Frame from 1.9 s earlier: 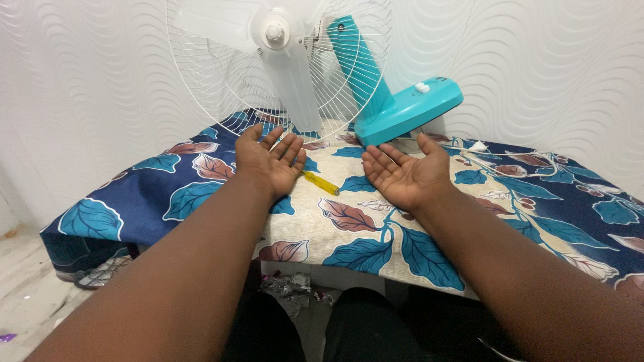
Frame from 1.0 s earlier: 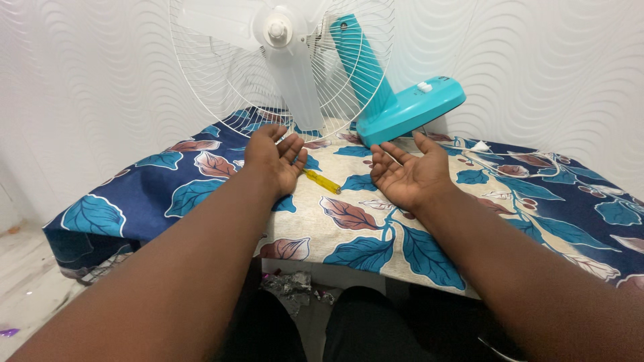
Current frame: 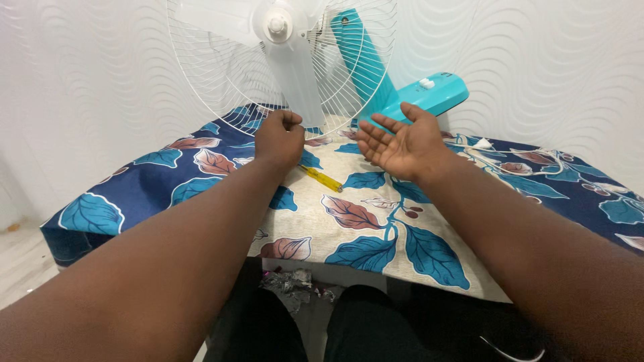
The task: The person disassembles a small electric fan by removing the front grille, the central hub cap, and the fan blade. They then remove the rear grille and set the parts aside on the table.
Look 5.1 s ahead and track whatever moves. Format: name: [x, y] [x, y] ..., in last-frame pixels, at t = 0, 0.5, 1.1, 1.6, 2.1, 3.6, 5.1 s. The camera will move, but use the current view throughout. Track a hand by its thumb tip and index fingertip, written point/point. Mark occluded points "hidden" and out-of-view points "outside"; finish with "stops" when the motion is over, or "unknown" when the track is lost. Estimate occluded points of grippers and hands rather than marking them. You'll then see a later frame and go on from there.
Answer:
teal and white table fan: [335, 60] [335, 60] [335, 60] [335, 60] [334, 63] [352, 64] [363, 93]
translucent white fan blade: [281, 37] [281, 37] [281, 37] [281, 37] [279, 40] [293, 37] [311, 58]
white fan hub cap: [277, 26] [277, 26] [277, 26] [277, 26] [275, 28] [291, 26] [315, 41]
left hand: [297, 128]/[297, 121] [289, 120]/[290, 112] [280, 60]/[266, 51] [269, 16]/[256, 42] [260, 21]/[259, 39] [258, 34]/[261, 49] [229, 68]/[237, 80]
right hand: [402, 107]/[372, 117] [390, 121]/[373, 131] [387, 123]/[373, 132] [389, 124]/[375, 133] [413, 116]/[429, 130] [427, 91]/[438, 102] [466, 72]/[483, 91]

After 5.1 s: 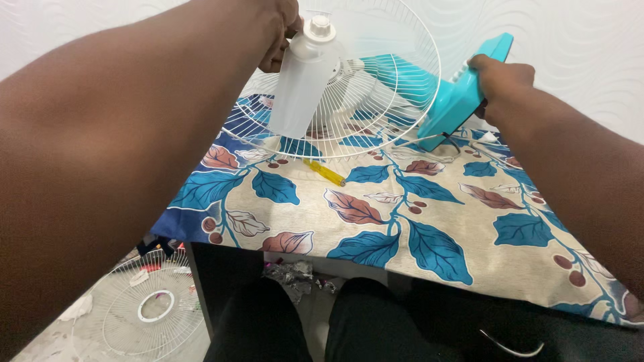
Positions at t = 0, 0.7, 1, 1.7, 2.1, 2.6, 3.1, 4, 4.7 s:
teal and white table fan: [367, 80] [357, 79] [353, 79] [357, 80] [361, 80] [359, 84] stops
translucent white fan blade: [316, 43] [315, 50] [312, 49] [318, 57] [322, 56] [323, 59] [321, 60] [323, 60] [325, 56]
white fan hub cap: [320, 26] [317, 34] [313, 32] [318, 40] [322, 39] [324, 41] [323, 43] [323, 43] [328, 37]
left hand: [234, 54]/[242, 66] [298, 35]/[297, 49] [292, 32]/[289, 48] [298, 42]/[302, 59] [300, 43]/[248, 27] [321, 46]/[315, 35] [322, 49]/[312, 36] [330, 46]/[316, 33] [321, 36]/[307, 46]
right hand: [472, 59]/[489, 79] [415, 69]/[447, 38] [369, 80]/[381, 53] [318, 106]/[340, 45] [322, 101]/[342, 48] [324, 104]/[346, 52] [323, 105]/[353, 54] [336, 96]/[352, 52] [337, 99]/[349, 54]

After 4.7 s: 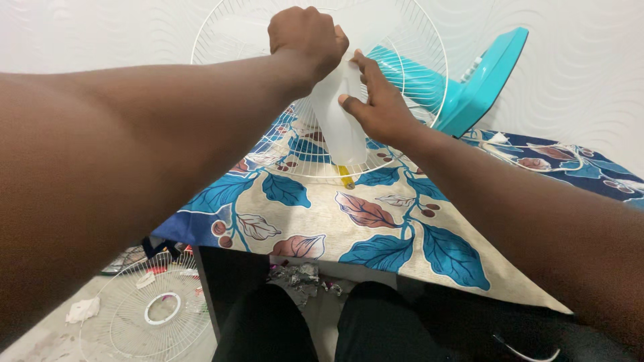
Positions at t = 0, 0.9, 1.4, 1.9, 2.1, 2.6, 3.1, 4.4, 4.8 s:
white fan hub cap: [335, 38] [330, 40] [327, 40] [320, 34] [322, 35] [325, 34] hidden hidden hidden
left hand: [328, 37]/[313, 47] [345, 39]/[333, 37] [310, 67]/[303, 47] [300, 55]/[301, 51] [299, 54]/[300, 52] [293, 54]/[297, 54] [299, 61]/[304, 61] [341, 36]/[319, 27] [342, 40]/[315, 37]
right hand: [344, 101]/[357, 55] [358, 85]/[356, 45] [351, 87]/[358, 50] [313, 37]/[338, 31] [314, 37]/[339, 36] [312, 35]/[339, 38] [317, 25]/[341, 38] [351, 90]/[350, 46] [354, 92]/[351, 48]

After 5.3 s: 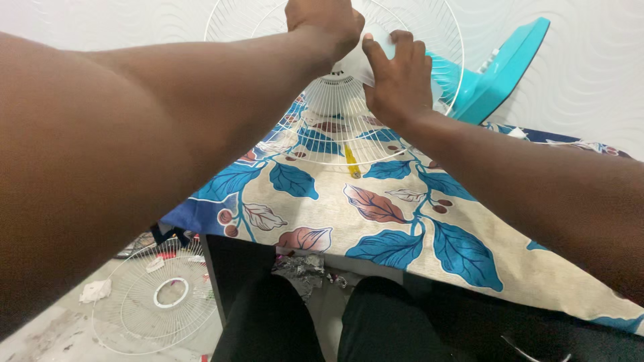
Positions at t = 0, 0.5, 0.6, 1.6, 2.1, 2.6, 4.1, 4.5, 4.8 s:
left hand: [347, 29]/[337, 31] [355, 18]/[330, 26] [355, 19]/[334, 24] [304, 33]/[297, 39] [302, 35]/[298, 42] [304, 35]/[298, 41] [302, 45]/[297, 44] stops
right hand: [370, 84]/[364, 38] [377, 86]/[365, 40] [377, 86]/[366, 40] [329, 16]/[349, 29] [324, 27]/[348, 15] [329, 18]/[354, 33] [327, 22]/[356, 31] [327, 25]/[361, 39] [332, 33]/[361, 29]

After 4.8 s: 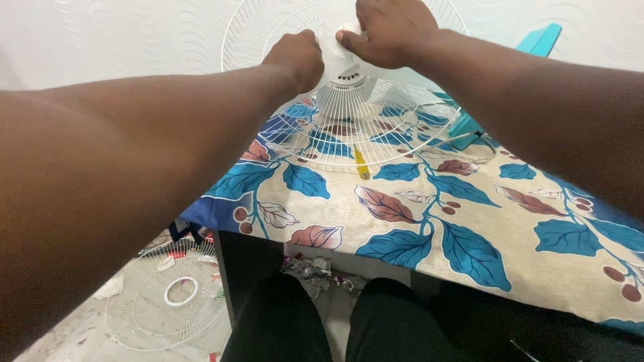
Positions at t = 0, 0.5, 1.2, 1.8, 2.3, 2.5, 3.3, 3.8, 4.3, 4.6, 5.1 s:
left hand: [313, 51]/[310, 49] [314, 52]/[309, 52] [322, 34]/[310, 30] [368, 31]/[346, 25] [368, 28]/[347, 35] [369, 31]/[351, 31] [362, 25]/[349, 38] [366, 36]/[351, 28] [368, 37]/[339, 28] [361, 35]/[340, 27] [357, 41]/[339, 18]
right hand: [343, 37]/[371, 34] [338, 25]/[370, 39] [382, 83]/[393, 36] [400, 81]/[394, 41] [404, 85]/[391, 43] stops

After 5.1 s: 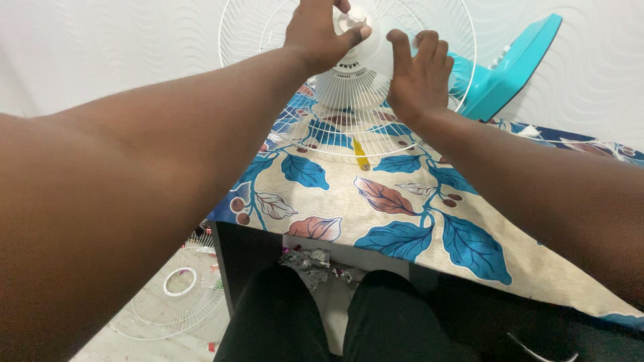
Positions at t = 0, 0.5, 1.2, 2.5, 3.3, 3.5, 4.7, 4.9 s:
white fan hub cap: [356, 17] [356, 19] [356, 19] [357, 16] [357, 18] [358, 18] [342, 7] [356, 14]
left hand: [359, 32]/[341, 8] [362, 41]/[348, 9] [364, 43]/[346, 5] [364, 42]/[343, 5] [367, 43]/outside [365, 45]/outside [352, 15]/[335, 4] [363, 26]/[351, 7]
right hand: [402, 79]/[391, 35] [401, 80]/[390, 36] [402, 82]/[391, 36] [402, 81]/[391, 35] [405, 82]/[392, 36] [404, 81]/[392, 37] [392, 81]/[392, 35] [379, 83]/[394, 37]

